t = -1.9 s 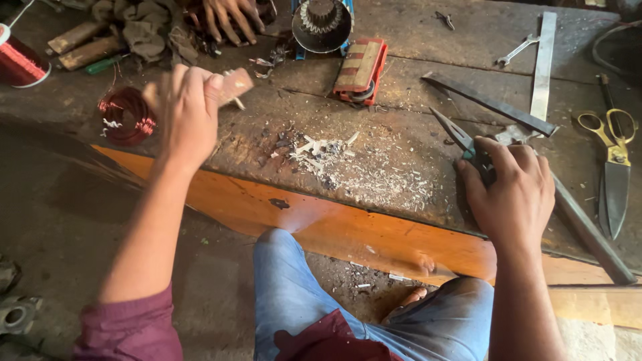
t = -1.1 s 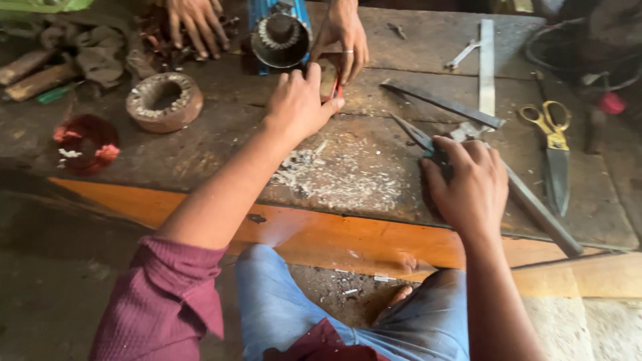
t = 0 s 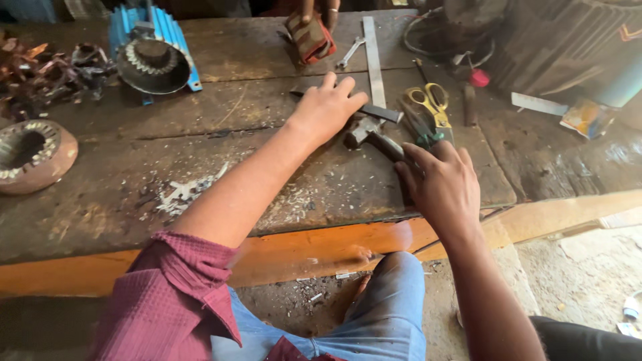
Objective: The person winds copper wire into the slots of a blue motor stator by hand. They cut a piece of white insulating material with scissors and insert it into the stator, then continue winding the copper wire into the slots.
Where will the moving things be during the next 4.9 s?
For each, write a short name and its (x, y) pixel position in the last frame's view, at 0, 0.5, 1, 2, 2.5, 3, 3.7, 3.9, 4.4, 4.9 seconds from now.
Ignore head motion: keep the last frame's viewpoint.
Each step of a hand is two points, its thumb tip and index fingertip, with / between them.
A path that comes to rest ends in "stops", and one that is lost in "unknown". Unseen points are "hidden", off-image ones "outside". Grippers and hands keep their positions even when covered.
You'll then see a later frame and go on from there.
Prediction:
green-handled pliers: (427, 135) (517, 139) (513, 124) (504, 95) stops
hammer: (391, 147) (484, 144) (458, 96) stops
dark flat metal file: (363, 107) (419, 85) (414, 60) stops
gold-handled scissors: (437, 115) (464, 111) outside stops
dark brown rag: outside outside outside (161, 54) outside (80, 6) outside outside outside outside
blue motor stator housing: (154, 55) (154, 55) (154, 55) (154, 55) (154, 55) (154, 55) (154, 55) (154, 55) (154, 55) outside
left hand: (347, 106)/(363, 99) (439, 109)/(458, 90) (126, 297)/(128, 283) outside outside outside outside outside outside outside
right hand: (402, 166)/(407, 147) (483, 154)/(493, 142) (431, 158)/(433, 139) (141, 93)/(153, 13) outside (132, 44)/outside outside outside outside (356, 54)/(342, 4)

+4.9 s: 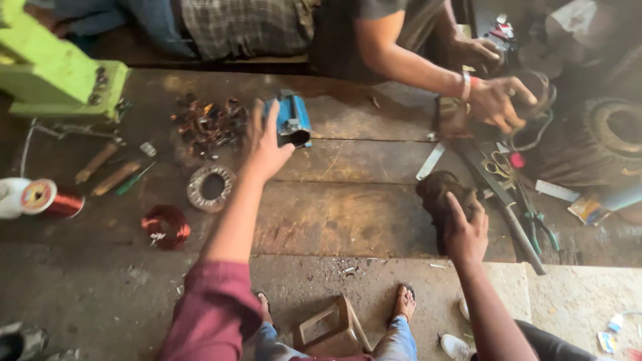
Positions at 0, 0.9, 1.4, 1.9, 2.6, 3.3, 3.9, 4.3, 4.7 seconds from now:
dark brown rag: (444, 199) (467, 204) (514, 216) stops
blue motor stator housing: (289, 120) (324, 276) (338, 239) (338, 239) (338, 239) (338, 239) (351, 241) (354, 252) (343, 243)
bundle of copper wire coils: (166, 227) (166, 227) (166, 227) (158, 243) (153, 253) (415, 241) (411, 261) (403, 253) (403, 247)
left hand: (289, 150)/(271, 106) (313, 266)/(297, 238) (306, 261)/(283, 244) (196, 282)/(180, 270) (160, 282)/(156, 266) (431, 265)/(439, 256) (367, 235)/(365, 228) (366, 248)/(363, 238) (401, 273)/(402, 265)
right hand: (450, 219)/(450, 196) (466, 215)/(476, 200) (436, 228)/(452, 219) (463, 225)/(479, 211) (464, 242)/(473, 235) (470, 241)/(478, 234) (469, 235)/(472, 232) (402, 262)/(405, 254) (408, 258)/(408, 244)

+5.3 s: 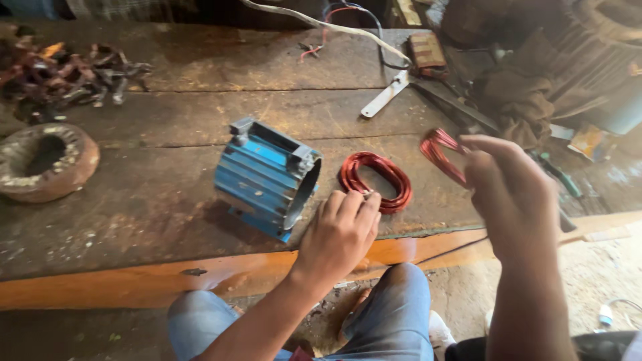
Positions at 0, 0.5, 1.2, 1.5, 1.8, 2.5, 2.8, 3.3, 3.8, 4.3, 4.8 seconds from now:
small copper wire coil: (446, 156) (415, 249) (412, 259) (403, 252) (402, 262) (397, 279) (393, 289) (396, 300) (396, 291) (398, 302) (398, 302)
left hand: (378, 217)/(375, 194) (400, 239)/(409, 215) (387, 270)/(396, 263) (376, 259)/(380, 254) (377, 267)/(381, 263) (374, 282)/(379, 281) (375, 292)/(379, 293) (399, 296)/(379, 304) (398, 293)/(387, 295) (394, 301)/(386, 309) (401, 301)/(390, 321)
right hand: (475, 161)/(463, 150) (449, 247)/(427, 242) (414, 286)/(421, 279) (425, 293)/(442, 279) (429, 287)/(434, 281) (446, 290)/(483, 230) (410, 301)/(402, 281) (405, 314)/(403, 303) (405, 292)/(407, 281) (412, 313)/(415, 305) (405, 312)/(407, 302)

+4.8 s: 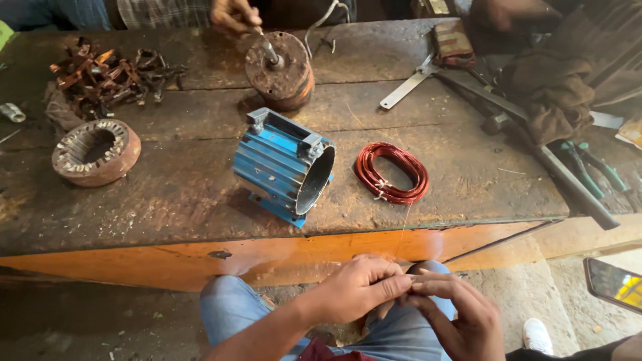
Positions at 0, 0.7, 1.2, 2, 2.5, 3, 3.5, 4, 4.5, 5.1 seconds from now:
small copper wire coil: (409, 289) (411, 298) (407, 304) (404, 301) (385, 294) (375, 269) (359, 236) (316, 177) stops
left hand: (409, 285)/(399, 305) (393, 282)/(406, 302) (403, 295)/(396, 319) (392, 322)/(398, 312) (364, 319)/(376, 306) (358, 287)/(367, 255) (275, 238)/(272, 204) (250, 162)/(273, 139) (256, 171)/(264, 153) (263, 166)/(271, 142)
right hand: (418, 300)/(420, 291) (427, 313)/(433, 306) (410, 318)/(419, 309) (440, 313)/(450, 294) (378, 323)/(378, 276) (368, 285)/(389, 277) (355, 256)/(360, 243) (305, 190)/(307, 182) stops

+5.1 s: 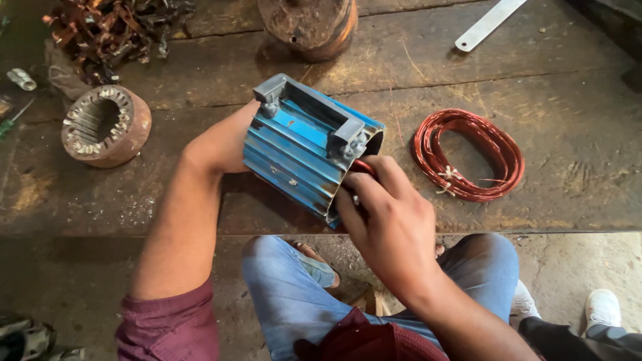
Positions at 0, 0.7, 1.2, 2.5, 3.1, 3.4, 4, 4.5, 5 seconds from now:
blue motor stator housing: (312, 148) (311, 150) (315, 149) (312, 150) (313, 152) (313, 151) (311, 146) (291, 144) (295, 146)
small copper wire coil: (361, 168) (354, 165) (353, 170) hidden hidden hidden hidden (326, 165) (330, 167)
left hand: (289, 146)/(298, 113) (288, 142)/(295, 114) (293, 144)/(305, 129) (292, 146)/(305, 131) (292, 143)/(300, 125) (281, 138)/(293, 122) (289, 133)/(298, 119) (262, 140)/(270, 133) (265, 144)/(273, 134)
right hand: (338, 195)/(347, 184) (335, 193)/(343, 178) (341, 195)/(344, 183) (353, 222)/(340, 183) (331, 229)/(328, 199) (355, 214)/(336, 192) (360, 210)/(335, 186) outside outside

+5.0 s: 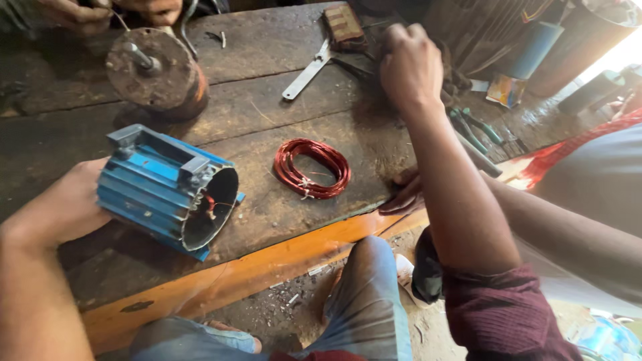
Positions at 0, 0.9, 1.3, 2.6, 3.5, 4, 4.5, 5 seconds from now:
dark brown rag: (441, 72) (396, 62) (453, 54) (423, 76) (423, 76) (406, 58) (391, 41) (453, 51)
blue motor stator housing: (169, 191) (141, 194) (146, 186) (141, 167) (130, 185) stops
white insulating strip: hidden hidden hidden hidden hidden (282, 65) (270, 244) (264, 336)
left hand: (137, 195)/(145, 184) (146, 188)/(155, 180) (146, 187)/(151, 179) (143, 194)/(154, 175) (134, 174)/(145, 152) (267, 117)/(242, 94) (264, 291)/(257, 285) (258, 340)/(260, 317)
right hand: (394, 56)/(396, 44) (422, 18)/(414, 7) outside (436, 44)/(439, 39) (403, 49)/(422, 34) (298, 72)/(292, 59) (391, 64)/(374, 51) outside

